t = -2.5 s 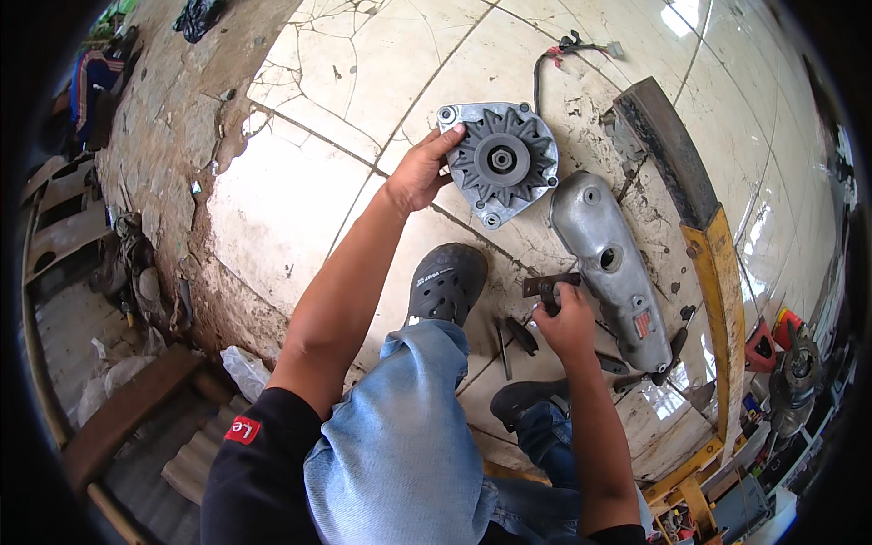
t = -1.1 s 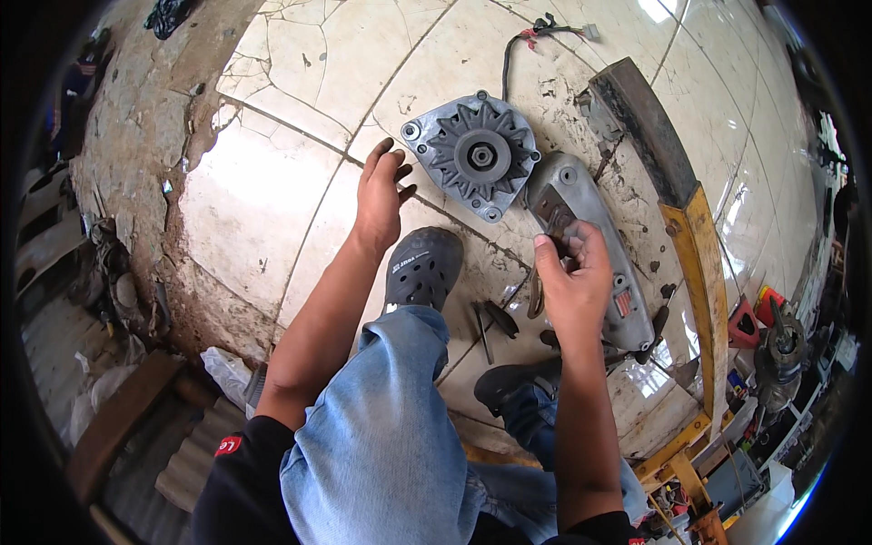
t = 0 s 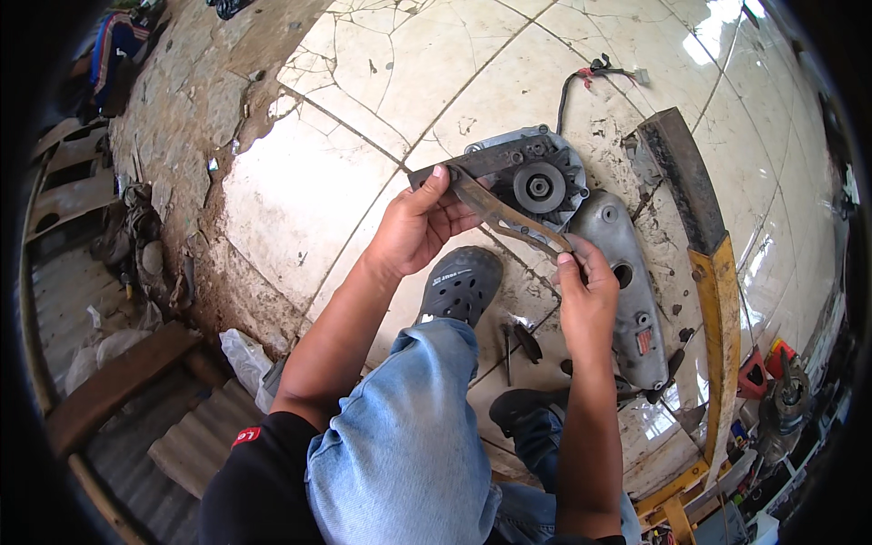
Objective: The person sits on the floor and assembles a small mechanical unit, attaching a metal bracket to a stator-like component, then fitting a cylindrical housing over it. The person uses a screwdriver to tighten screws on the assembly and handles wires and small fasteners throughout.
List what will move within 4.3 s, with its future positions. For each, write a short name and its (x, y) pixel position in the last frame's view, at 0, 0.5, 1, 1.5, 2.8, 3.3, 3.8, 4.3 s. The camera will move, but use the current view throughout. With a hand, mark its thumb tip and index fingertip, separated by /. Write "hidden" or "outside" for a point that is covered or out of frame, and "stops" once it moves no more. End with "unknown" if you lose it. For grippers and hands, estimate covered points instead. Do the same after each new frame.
dark metal bracket with slotted arm: (477, 185) (425, 173) (449, 196) (490, 206) (400, 137) (409, 135) stops
left hand: (436, 163)/(473, 173) (387, 140)/(409, 150) (399, 172)/(415, 172) (489, 252)/(493, 235) (405, 131)/(413, 138) stops
right hand: (564, 254)/(564, 240) (500, 232)/(504, 215) (529, 219)/(525, 207) (506, 154)/(498, 141) (593, 214)/(584, 200) (611, 253)/(601, 241) (646, 242)/(645, 234) (637, 206)/(646, 198)

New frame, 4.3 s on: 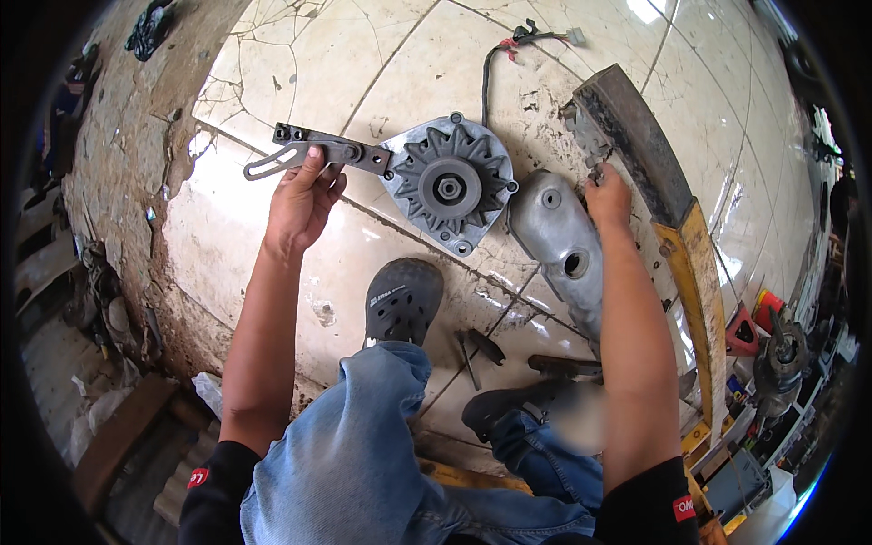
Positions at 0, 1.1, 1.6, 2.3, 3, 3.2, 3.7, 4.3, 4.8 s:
rusty bolt: (597, 173) (595, 231) (576, 252) (402, 150) (386, 154) (391, 154) (386, 154) hidden hidden
left hand: (312, 150)/(324, 149) (306, 152)/(317, 151) (305, 153)/(318, 153) (323, 145)/(333, 146) (324, 142)/(335, 145) (325, 139)/(336, 141) (329, 136)/(342, 136) (381, 154)/(362, 129) (381, 141)/(365, 131)
right hand: (588, 178)/(598, 168) (594, 228)/(596, 218) (575, 255)/(581, 235) (410, 158)/(412, 135) (401, 160)/(393, 137) (406, 160)/(398, 137) (405, 159)/(396, 130) (441, 158)/(491, 120) (443, 155)/(486, 123)

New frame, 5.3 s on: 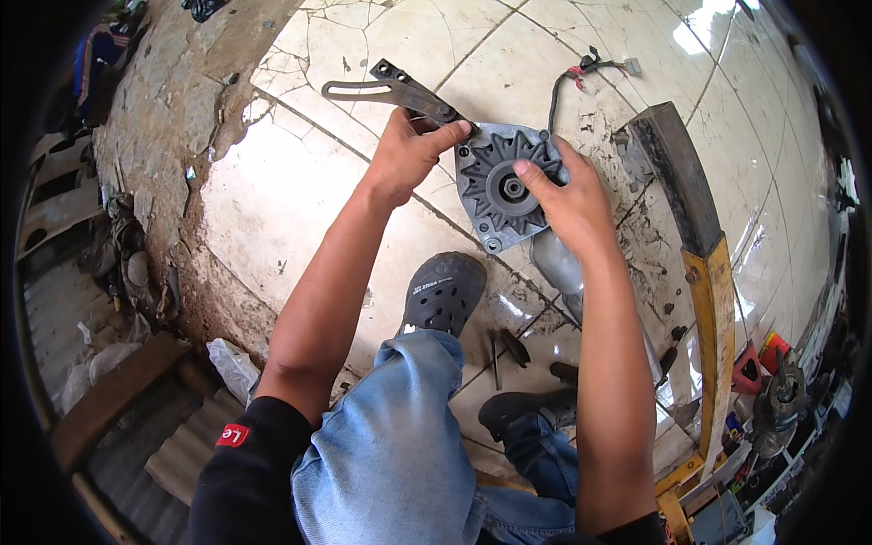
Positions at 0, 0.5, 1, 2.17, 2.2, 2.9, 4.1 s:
silver alternator with pulley and wire: (508, 184) (512, 185) (502, 197) (481, 173) stops
dark metal bracket with slotted arm: (405, 93) (421, 92) (441, 75) (464, 68) (464, 65) (484, 66) (455, 73)
grey metal valve cover: (565, 279) (565, 279) (565, 279) (616, 301) (617, 303) (622, 329) (612, 296)
left hand: (469, 123)/(444, 117) (468, 122)/(454, 114) (479, 135)/(460, 95) (474, 88)/(481, 102) (474, 88)/(482, 103) (509, 102)/(458, 95) (467, 79)/(476, 98)
right hand: (520, 164)/(557, 144) (556, 165)/(568, 155) (533, 209)/(555, 179) (539, 239)/(570, 204) (543, 244)/(573, 207) (560, 298)/(597, 246) (607, 342)/(654, 290)

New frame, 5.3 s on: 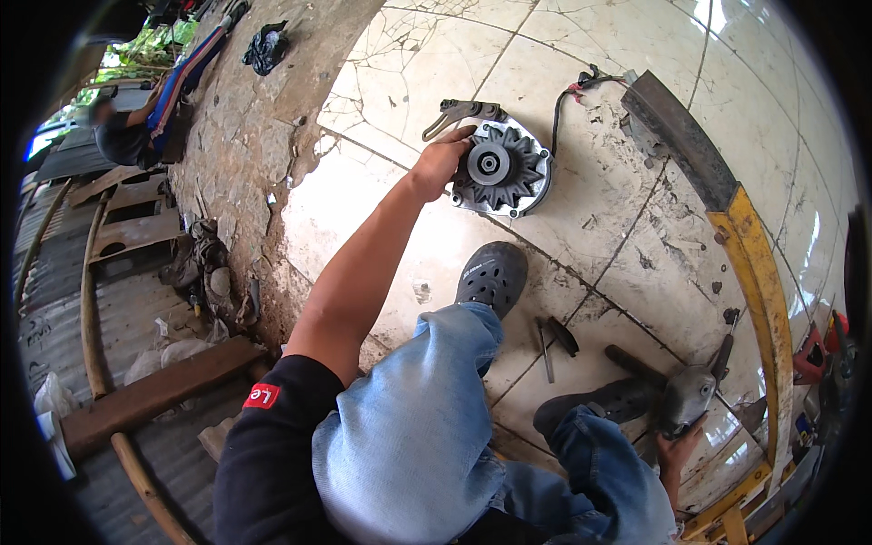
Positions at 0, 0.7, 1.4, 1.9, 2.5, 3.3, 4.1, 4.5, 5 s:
silver alternator with pulley and wire: (501, 168) (517, 173) (538, 186) (610, 233) (598, 240) (585, 218) (563, 252) (568, 262) (571, 266)
dark metal bracket with slotted arm: (459, 112) (467, 113) (491, 121) (567, 153) (565, 177) (555, 153) (558, 183) (566, 190) (550, 196)
grey metal valve cover: (685, 406) (676, 410) (675, 419) (677, 420) (681, 425) stops
left hand: (467, 142)/(476, 130) (505, 158)/(466, 127) (512, 167)/(500, 148) (602, 213)/(570, 178) (573, 131)/(513, 69) (596, 204)/(548, 174) (552, 253)/(525, 204) (568, 218)/(548, 211) (525, 229)/(540, 220)
right hand: (663, 433)/(709, 410) (660, 432)/(706, 408) (671, 424)/(709, 400) (671, 425)/(709, 406) (684, 449)/(717, 435) (650, 368)/(657, 353) (604, 243)/(592, 243) (601, 259)/(594, 252) (591, 288)/(607, 277)

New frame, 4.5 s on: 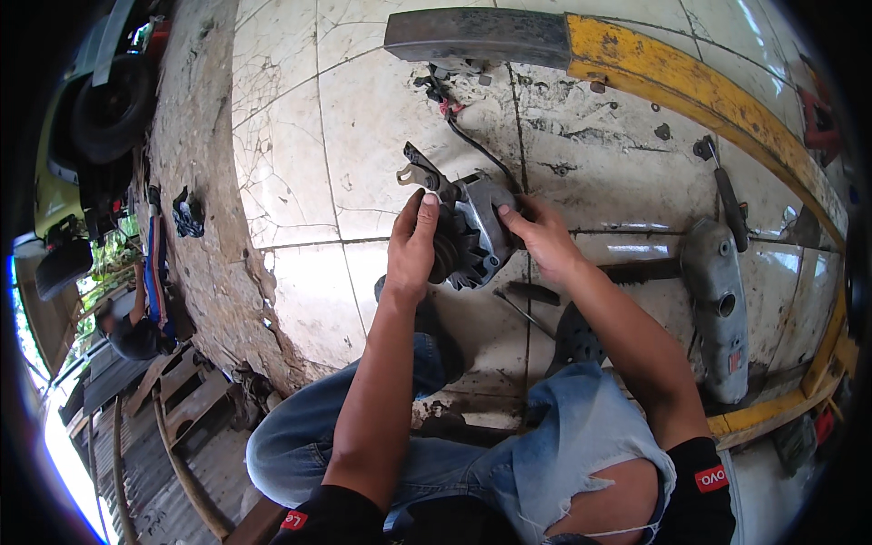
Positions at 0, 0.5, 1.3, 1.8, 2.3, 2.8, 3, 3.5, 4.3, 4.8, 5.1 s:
dark metal bracket with slotted arm: (424, 172) (409, 191) (413, 219) (411, 211) (416, 208) (421, 201) (420, 199) (417, 201) (422, 201) stops
small metal nut: hidden hidden hidden hidden hidden hidden hidden (577, 182) (491, 223) stops
left hand: (430, 200)/(429, 200) (404, 237)/(427, 212) (422, 261)/(426, 249) (432, 257)/(424, 250) (453, 257)/(428, 244) (456, 258)/(429, 244) (456, 259)/(429, 247) (454, 259)/(427, 247) (461, 256)/(435, 244) stops
right hand: (502, 205)/(508, 196) (509, 240)/(521, 217) (509, 246)/(522, 223) (507, 243)/(510, 220) (484, 235)/(477, 223) (570, 159)/(565, 147) (584, 167)/(582, 153) (577, 180)/(574, 168) (494, 232)/(491, 219) (496, 236)/(495, 227) (491, 228)/(501, 226)

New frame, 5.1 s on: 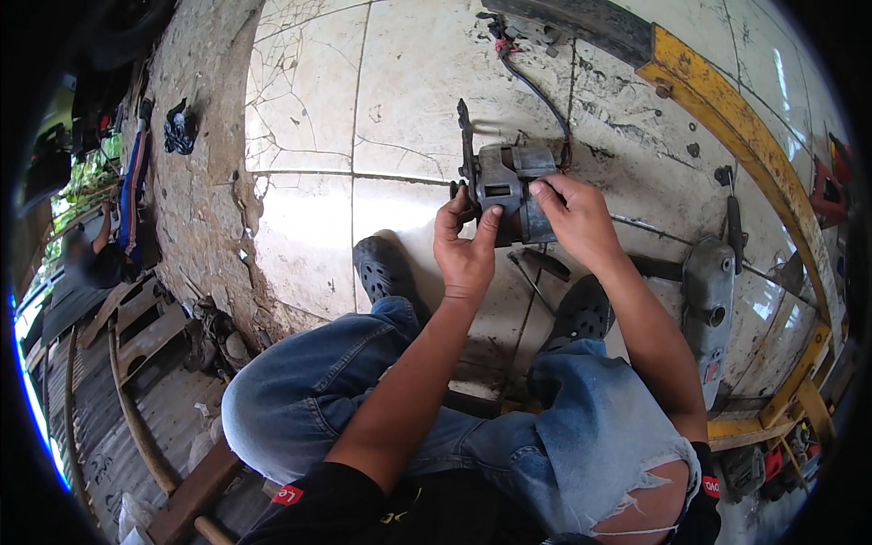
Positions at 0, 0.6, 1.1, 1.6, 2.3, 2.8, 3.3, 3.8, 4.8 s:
left hand: (498, 211)/(468, 192) (497, 211)/(468, 193) (494, 210)/(468, 190) (491, 208)/(467, 191) (491, 208)/(467, 191) (491, 208)/(469, 190) (493, 207)/(469, 189) (454, 185)/(464, 189) (458, 181)/(465, 190)

